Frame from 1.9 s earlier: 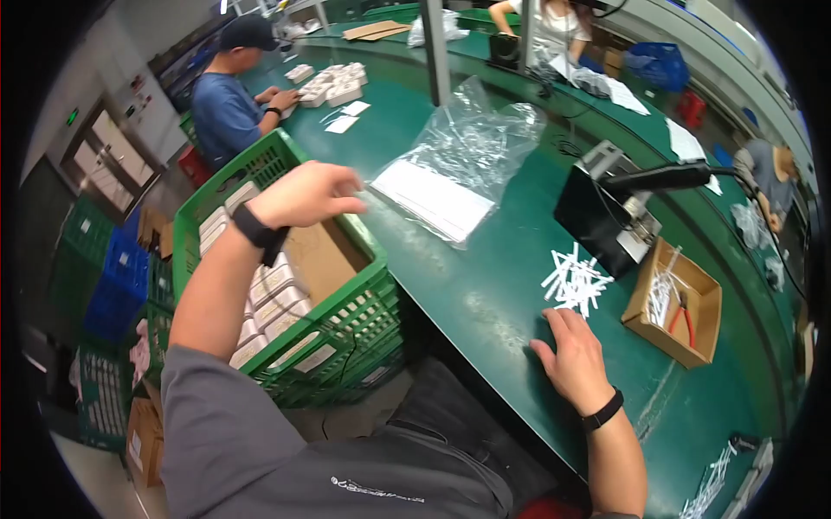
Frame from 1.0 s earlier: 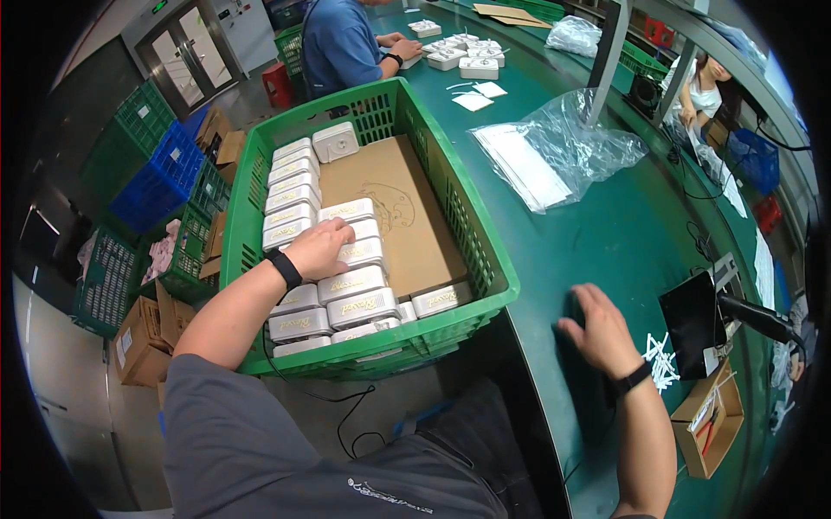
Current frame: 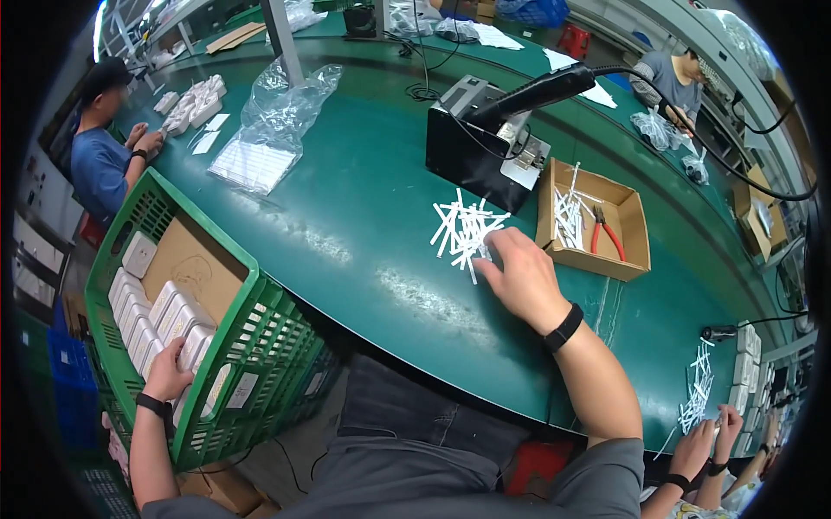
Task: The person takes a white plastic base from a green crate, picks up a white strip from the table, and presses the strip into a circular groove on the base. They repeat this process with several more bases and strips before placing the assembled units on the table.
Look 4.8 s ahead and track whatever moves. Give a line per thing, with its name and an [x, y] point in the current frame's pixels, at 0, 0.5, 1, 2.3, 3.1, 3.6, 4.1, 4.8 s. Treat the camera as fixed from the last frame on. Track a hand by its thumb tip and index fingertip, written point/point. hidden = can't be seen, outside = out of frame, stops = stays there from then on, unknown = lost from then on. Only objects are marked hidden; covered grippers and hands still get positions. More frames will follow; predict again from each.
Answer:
pair of white plastic bases: [169, 306] [169, 306] [175, 309] [196, 211] [368, 174] stops
pair of white plastic bases: [184, 327] [184, 327] [184, 327] [184, 327] [184, 327] [193, 330] [189, 338] [141, 255]
left hand: [190, 375]/[181, 341] [212, 380]/[186, 329] [190, 354]/[171, 295] [190, 256]/[165, 172] [182, 208]/[166, 190] [183, 326]/[169, 299] [197, 373]/[176, 312] [156, 278]/[118, 212]
right hand: [479, 265]/[487, 244] [460, 283]/[465, 244] [431, 333]/[428, 295] [399, 360]/[399, 330] [414, 367]/[401, 334] [416, 349]/[409, 321] [415, 353]/[410, 326] [403, 357]/[403, 331]

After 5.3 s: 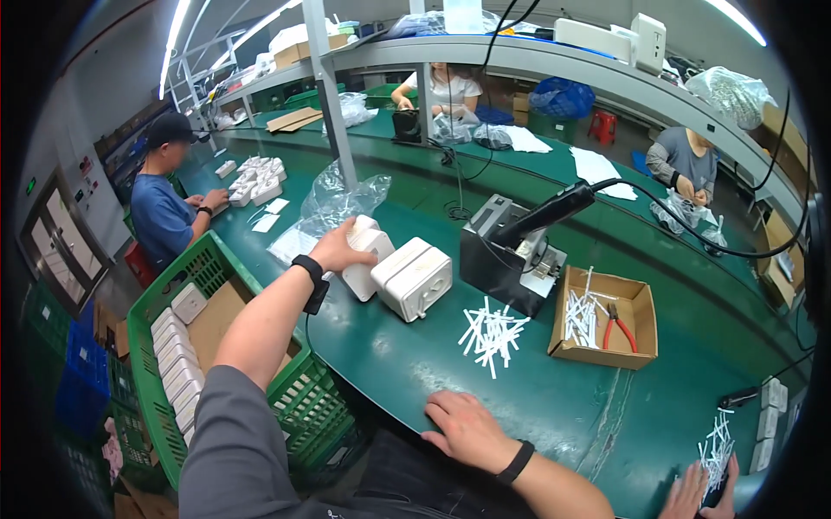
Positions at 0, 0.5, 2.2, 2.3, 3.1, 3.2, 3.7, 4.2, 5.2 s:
pair of white plastic bases: [244, 409] [244, 409] [230, 383] [228, 379] [297, 265] [302, 268] [313, 292] stops
white plastic base: [210, 438] [210, 438] [210, 438] [210, 438] [210, 438] [210, 438] [210, 438] [210, 438] [210, 420]
left hand: [375, 258]/[352, 216] [259, 345]/[252, 316] [233, 420]/[214, 355] [229, 413]/[208, 347] [295, 284]/[285, 215] [297, 288]/[286, 222] [295, 310]/[278, 260] [222, 451]/[209, 409] [221, 447]/[230, 424]
right hand: [426, 433]/[429, 409] [436, 434]/[436, 411] [435, 431]/[433, 405] [435, 432]/[433, 405] [431, 432]/[432, 409] [431, 432]/[432, 410] [441, 437]/[433, 409] [449, 430]/[439, 402] [443, 427]/[436, 402]

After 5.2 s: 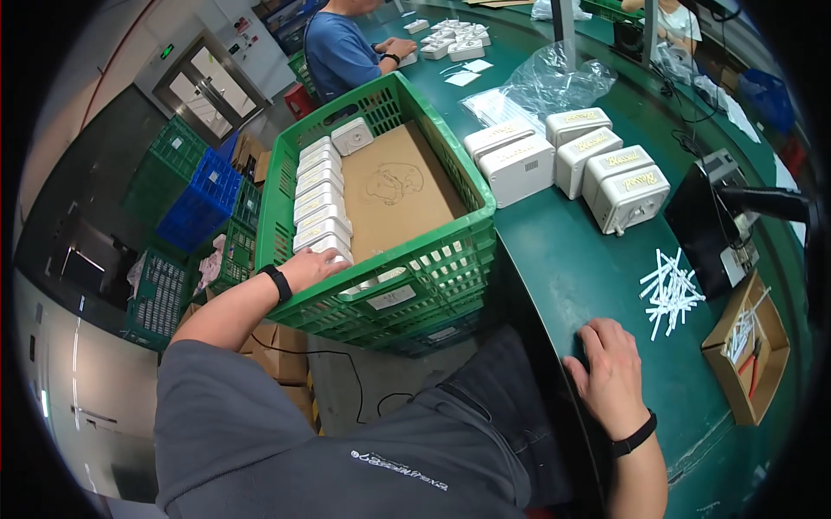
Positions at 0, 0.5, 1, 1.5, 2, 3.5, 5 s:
white plastic base: [332, 253] [337, 252] [361, 142] [564, 246] [566, 235] [633, 354] [622, 397]
white plastic base: [323, 237] [331, 233] [358, 77] [527, 212] [553, 202] stops
white strip: hidden hidden hidden hidden hidden [682, 378] [633, 429]
left hand: [328, 284]/[350, 264] [320, 272]/[334, 226] [332, 153]/[342, 77] [563, 239]/[569, 187] [548, 250]/[568, 190] [597, 376]/[633, 347] [583, 417]/[645, 370]
right hand: [572, 363]/[584, 333] [570, 359]/[582, 331] [548, 347]/[565, 312] [556, 263]/[553, 263] [619, 297]/[628, 307] [672, 386]/[665, 383] [628, 436]/[630, 433]

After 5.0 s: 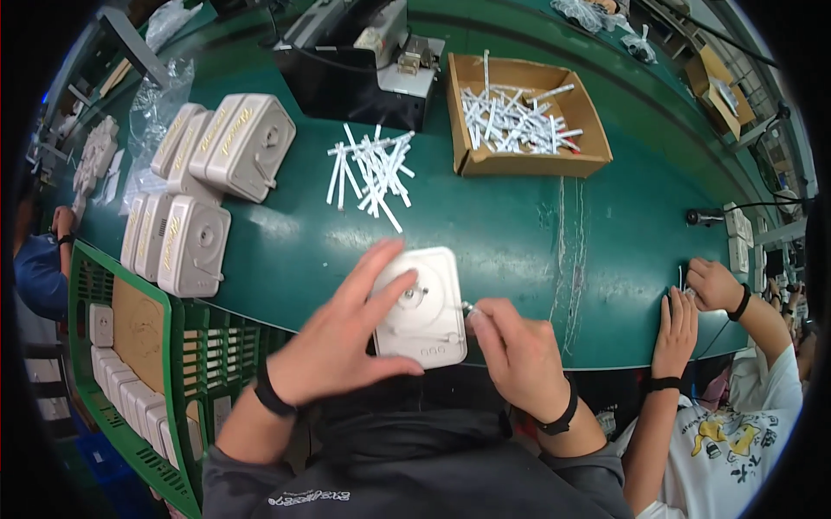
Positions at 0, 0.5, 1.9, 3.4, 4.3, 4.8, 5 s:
white plastic base: [419, 308] [421, 268] [428, 271] [425, 261] stops
white strip: [473, 309] [487, 201] [456, 247] [487, 272] [486, 275] stops
left hand: [412, 355]/[409, 268] [425, 273]/[414, 247] [430, 271]/[432, 262] [432, 273]/[435, 266] [441, 277]/[437, 272] stops
right hand: [475, 320]/[475, 314] [489, 214]/[484, 208] [467, 251]/[454, 240] [469, 275]/[466, 270] [466, 284]/[462, 280] stops

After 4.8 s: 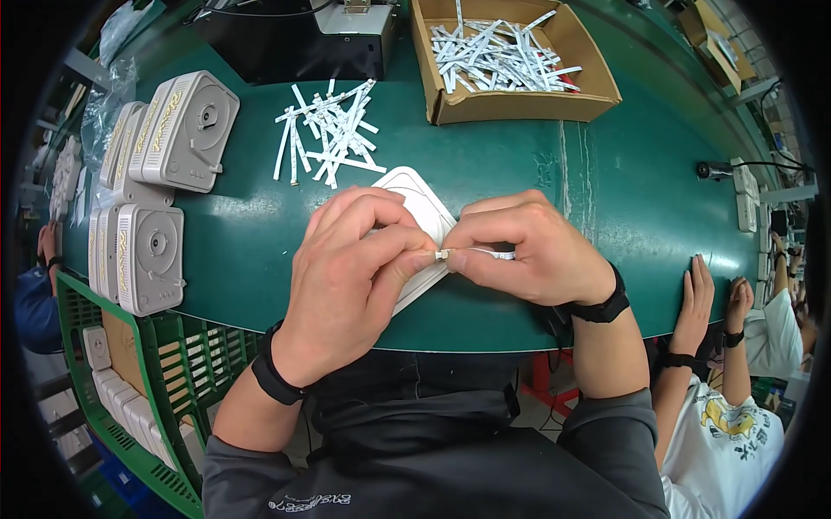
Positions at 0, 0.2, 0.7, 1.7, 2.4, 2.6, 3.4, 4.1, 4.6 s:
white plastic base: [396, 237] [397, 236] [397, 237] [392, 239] [358, 257] [376, 257] [608, 207] [733, 270] [733, 270]
white plastic base: [151, 259] [151, 259] [151, 259] [151, 259] [151, 259] [151, 259] [202, 289] [310, 266] [405, 241]
white strip: [478, 253] [477, 255] [479, 248] [445, 250] [456, 238] [470, 194] [664, 199] [717, 198] [717, 198]
left hand: [418, 256]/[415, 252] [417, 257]/[414, 253] [412, 259]/[408, 251] [425, 277]/[419, 266] [345, 275]/[326, 251] [231, 269]/[193, 243] [176, 316]/[153, 285] [323, 334]/[264, 259] [391, 311]/[363, 219]
right hand: [455, 263]/[448, 257] [456, 264]/[449, 258] [456, 263]/[448, 255] [453, 276]/[448, 270] [463, 258]/[477, 211] [383, 344]/[384, 287] [576, 256]/[602, 220] [383, 170]/[401, 154] [429, 157]/[436, 146]

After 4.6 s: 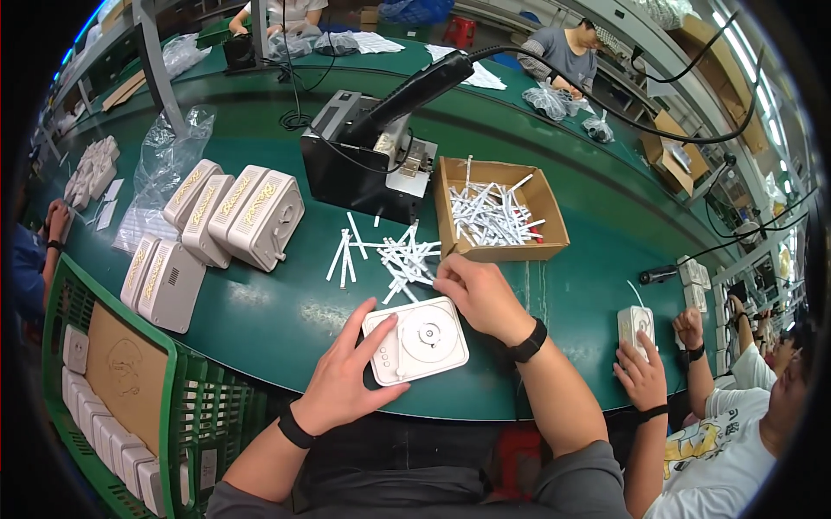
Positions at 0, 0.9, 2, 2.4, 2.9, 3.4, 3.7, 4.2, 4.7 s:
white strip: [428, 276] [464, 295] [476, 291] [472, 291] [469, 287] [440, 315] [442, 313] [456, 322] [450, 333]
pile of white strips: [396, 257] [387, 245] [366, 250] stops
left hand: [402, 389]/[393, 321] [391, 295]/[400, 285] [420, 357]/[425, 336] [412, 352]/[426, 338] [421, 346]/[428, 336] [419, 339]/[420, 333] [422, 334]/[425, 328] [430, 336]/[433, 329] [431, 337]/[426, 335]
right hand: [437, 285]/[443, 278] [489, 300]/[491, 294] [484, 298]/[482, 291] [478, 304]/[475, 297] [473, 298]/[474, 301] [448, 324]/[441, 315] [449, 323]/[440, 311] [462, 326]/[459, 319] [459, 336]/[455, 334]

